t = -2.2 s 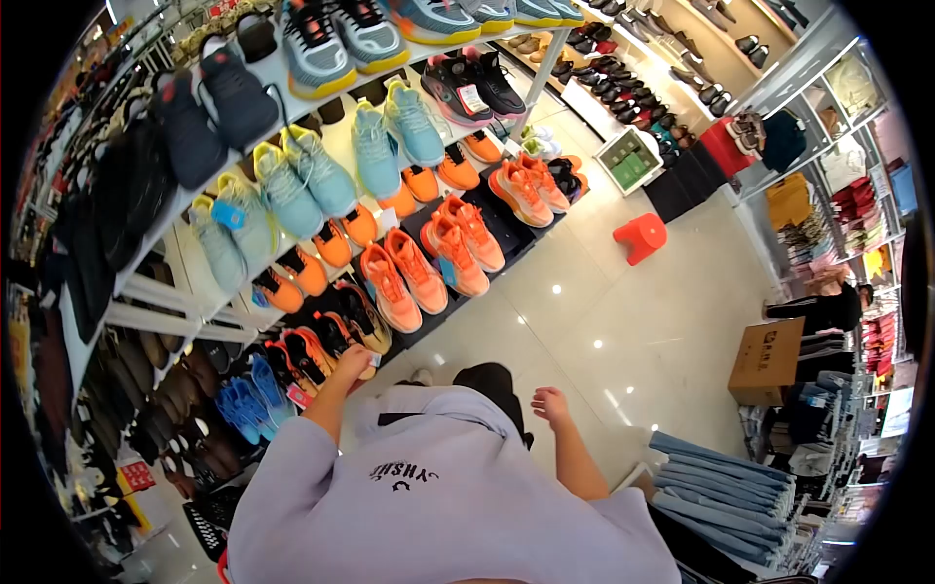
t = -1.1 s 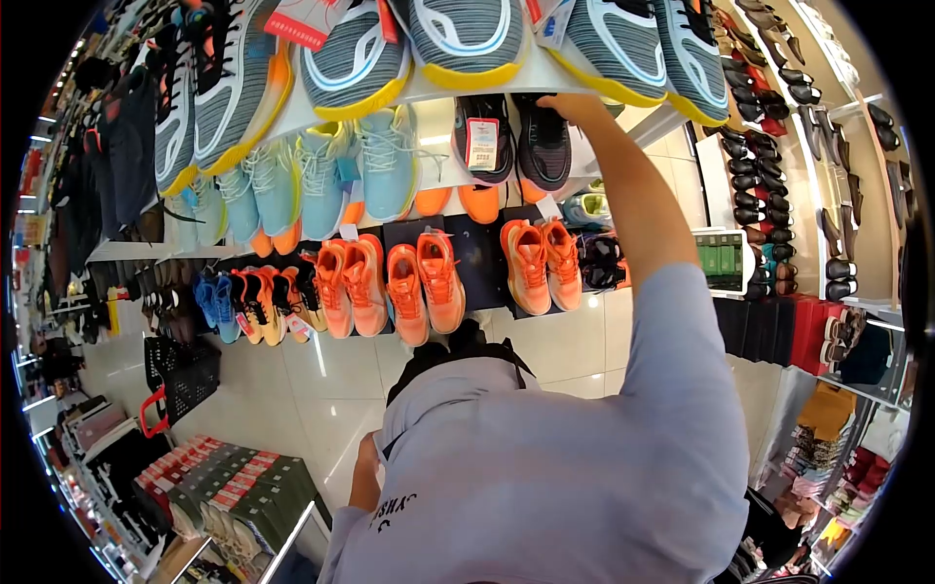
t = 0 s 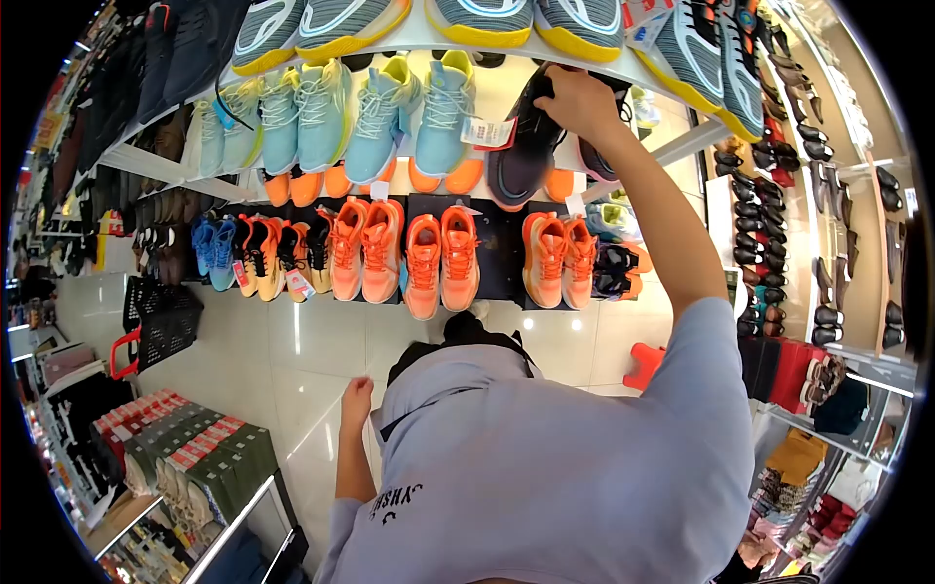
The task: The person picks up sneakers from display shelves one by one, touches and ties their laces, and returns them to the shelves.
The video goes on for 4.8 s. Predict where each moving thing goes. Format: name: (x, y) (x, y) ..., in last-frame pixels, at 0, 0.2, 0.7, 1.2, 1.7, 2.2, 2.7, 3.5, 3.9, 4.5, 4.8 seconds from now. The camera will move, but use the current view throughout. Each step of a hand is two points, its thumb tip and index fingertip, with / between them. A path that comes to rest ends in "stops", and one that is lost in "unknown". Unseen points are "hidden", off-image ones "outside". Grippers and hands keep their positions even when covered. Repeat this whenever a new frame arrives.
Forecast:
black sneaker with pink heel: (527, 143) (505, 190) (362, 325) (370, 427) (387, 473) (452, 437) (423, 380) (556, 154) (547, 132) (551, 139) (550, 144)
left hand: (368, 377)/(367, 377) (421, 340)/(402, 301) (298, 303)/(365, 275) (321, 409)/(368, 385) (377, 534)/(350, 446) (365, 492)/(378, 497) (367, 493)/(385, 488) (510, 153)/(507, 185) (462, 115)/(448, 106) (540, 117)/(525, 109) (540, 136)/(531, 111)
right hand: (544, 102)/(554, 74) (545, 133)/(567, 106) (412, 437)/(417, 386) (397, 457)/(392, 447) (486, 499)/(472, 510) (551, 438)/(539, 435) (583, 352)/(556, 397) (570, 199)/(580, 206) (564, 149)/(577, 160) (592, 122)/(597, 115) (564, 121)/(569, 135)

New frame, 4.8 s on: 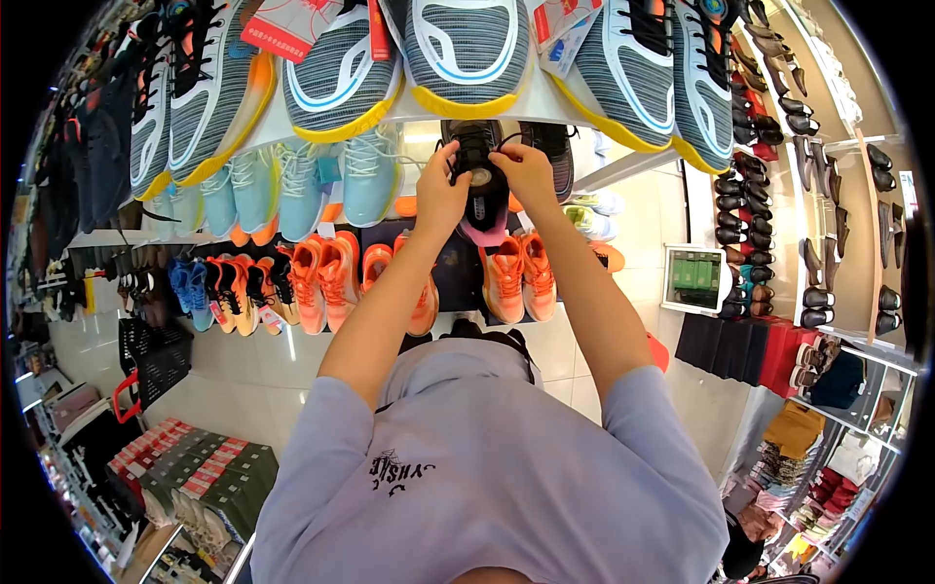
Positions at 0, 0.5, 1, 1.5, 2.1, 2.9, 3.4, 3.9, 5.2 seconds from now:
left hand: (467, 170)/(456, 142) (468, 188)/(463, 157) (462, 152)/(464, 124) (478, 168)/(480, 159) (469, 157)/(478, 162) (424, 157)/(416, 158) (418, 150)/(426, 151) (464, 133)/(459, 124) (455, 137)/(453, 124)
right hand: (493, 149)/(503, 161) (482, 154)/(477, 149) (458, 167)/(457, 160) (479, 176)/(477, 166) (472, 174)/(479, 157) (506, 146)/(510, 157) (511, 124)/(506, 126) (471, 152)/(460, 147) (499, 134)/(497, 131)

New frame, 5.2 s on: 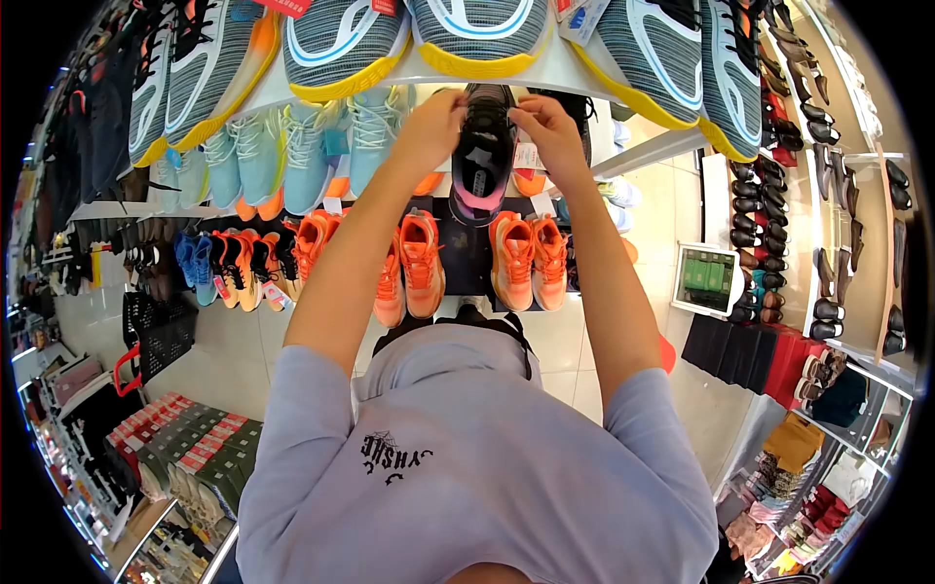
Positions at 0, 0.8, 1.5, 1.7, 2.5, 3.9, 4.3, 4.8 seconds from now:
black sneaker with pink heel: (484, 149) (478, 150) (475, 152) (474, 159) (474, 156) (473, 258) (493, 144) (506, 131)
left hand: (468, 111)/(467, 98) (467, 93)/(468, 105) (472, 97)/(459, 106) (469, 104)/(465, 109) (459, 103)/(459, 114) (438, 310)/(439, 279) (498, 175)/(489, 165) (514, 144)/(462, 145)
right hand: (514, 109)/(513, 107) (480, 125)/(483, 124) (474, 121)/(474, 109) (465, 117)/(471, 108) (463, 116)/(466, 108) (536, 188)/(528, 152) (575, 153)/(556, 172) (564, 158)/(552, 167)

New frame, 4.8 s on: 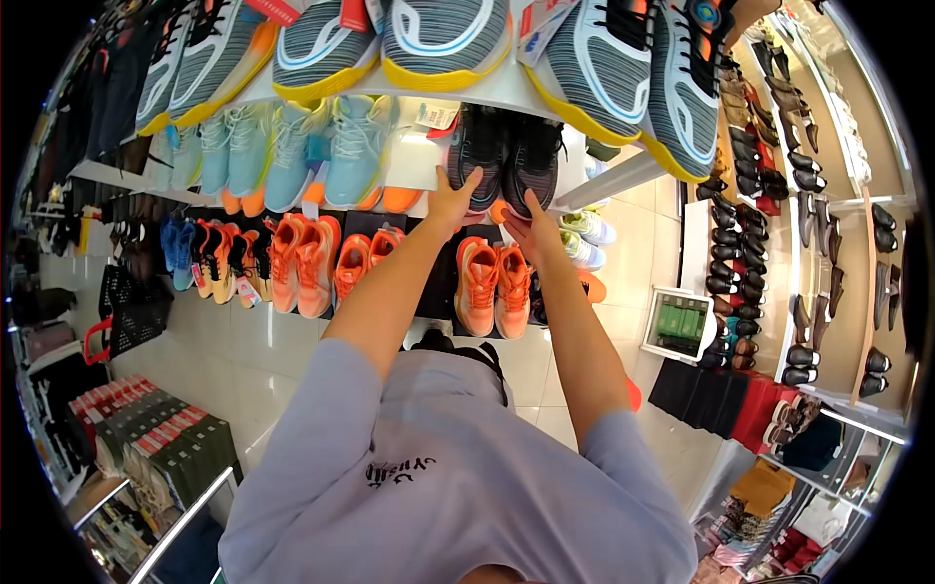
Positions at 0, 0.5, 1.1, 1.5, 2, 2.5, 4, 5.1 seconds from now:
light blue sneaker: (356, 152) (356, 152) (356, 148) (353, 151) (352, 151) (343, 152) (346, 157) (336, 156)
light blue sneaker: (291, 158) (291, 158) (291, 158) (280, 154) (269, 151) (250, 152) stops
left hand: (482, 167)/(436, 166) (426, 199)/(424, 204) (274, 228)/(290, 230) (309, 181)/(323, 187) (319, 177)/(333, 184) (267, 314)/(277, 317) (344, 117)/(347, 114) (349, 132)/(358, 129)
right hand: (530, 186)/(519, 194) (501, 218)/(497, 222) (357, 182)/(366, 199) (352, 177)/(362, 173) (349, 177)/(367, 188) (356, 135)/(377, 94) (375, 132)/(379, 131) (354, 122)/(351, 129)

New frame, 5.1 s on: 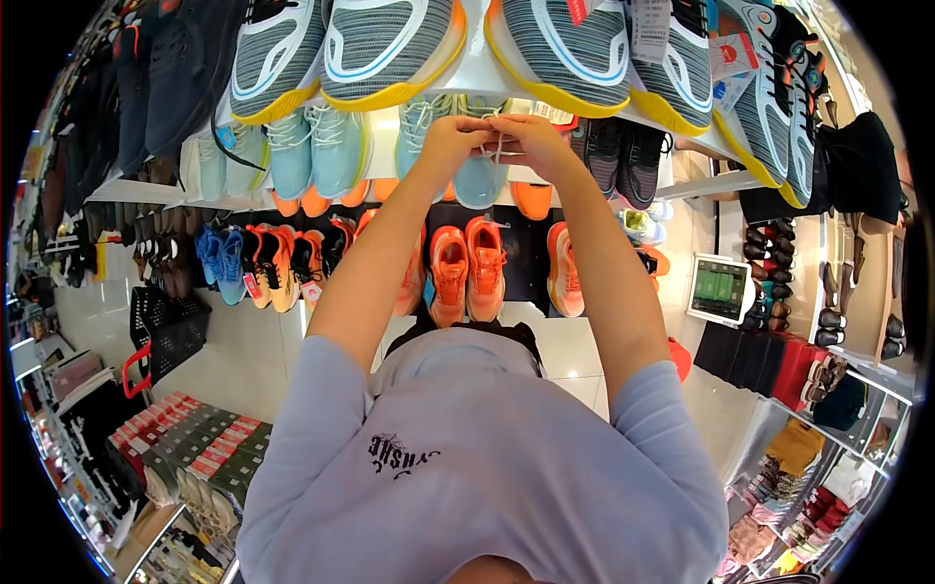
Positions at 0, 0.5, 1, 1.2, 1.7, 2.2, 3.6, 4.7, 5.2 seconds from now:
light blue sneaker: (481, 153) (482, 152) (479, 156) (479, 155) (483, 157) (555, 181) (499, 371) (367, 498) (352, 511)
left hand: (490, 127)/(493, 124) (461, 114)/(466, 111) (474, 128)/(475, 120) (466, 130)/(472, 121) (510, 116)/(499, 94) (537, 147)/(507, 139) (487, 397)/(493, 378) (351, 505)/(362, 495) (316, 508)/(331, 508)
right hand: (495, 117)/(485, 124) (522, 118)/(519, 118) (481, 144)/(481, 136) (488, 138)/(488, 132) (498, 189)/(506, 184) (551, 237)/(548, 228) (512, 404)/(513, 394) (379, 510)/(368, 499) (376, 524)/(371, 519)

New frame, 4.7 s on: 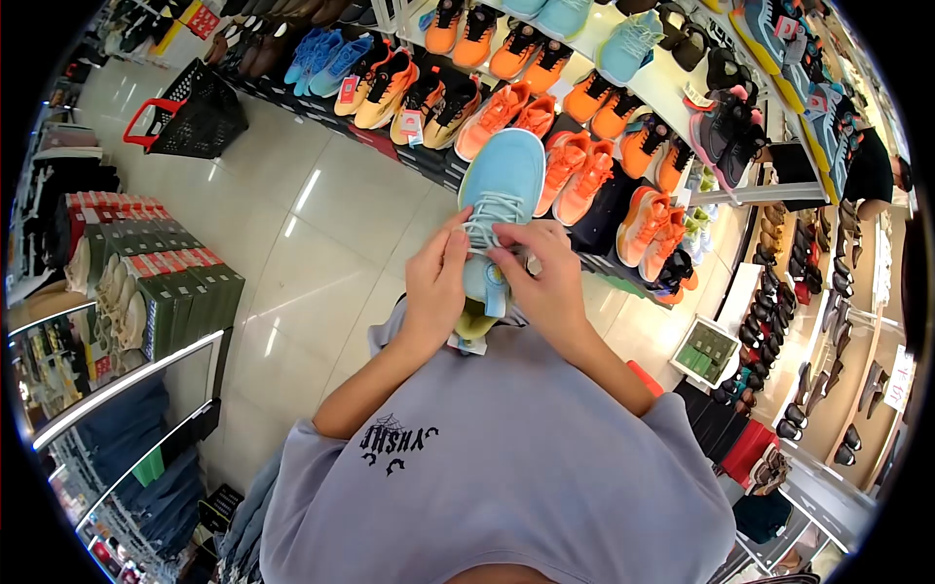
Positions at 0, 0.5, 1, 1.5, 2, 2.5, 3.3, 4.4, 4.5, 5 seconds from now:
light blue sneaker: (497, 226) (467, 231) (473, 236) (475, 240) (443, 248) (451, 237) (444, 236) (439, 256) (440, 254) (446, 253)
left hand: (461, 231)/(473, 233) (377, 232)/(400, 243) (495, 253)/(507, 242) (467, 283)/(471, 262) (412, 300)/(426, 282) (443, 284)/(447, 291) (433, 273)/(435, 278) (380, 316)/(394, 300) (393, 306)/(406, 290) (448, 293)/(475, 262)
right hand: (495, 257)/(504, 223) (509, 254)/(511, 238) (461, 297)/(455, 285) (485, 260)/(504, 249) (476, 300)/(485, 298) (451, 303)/(455, 287) (467, 301)/(466, 278) (483, 278)/(473, 265) (478, 270)/(470, 264) (477, 288)/(462, 287)

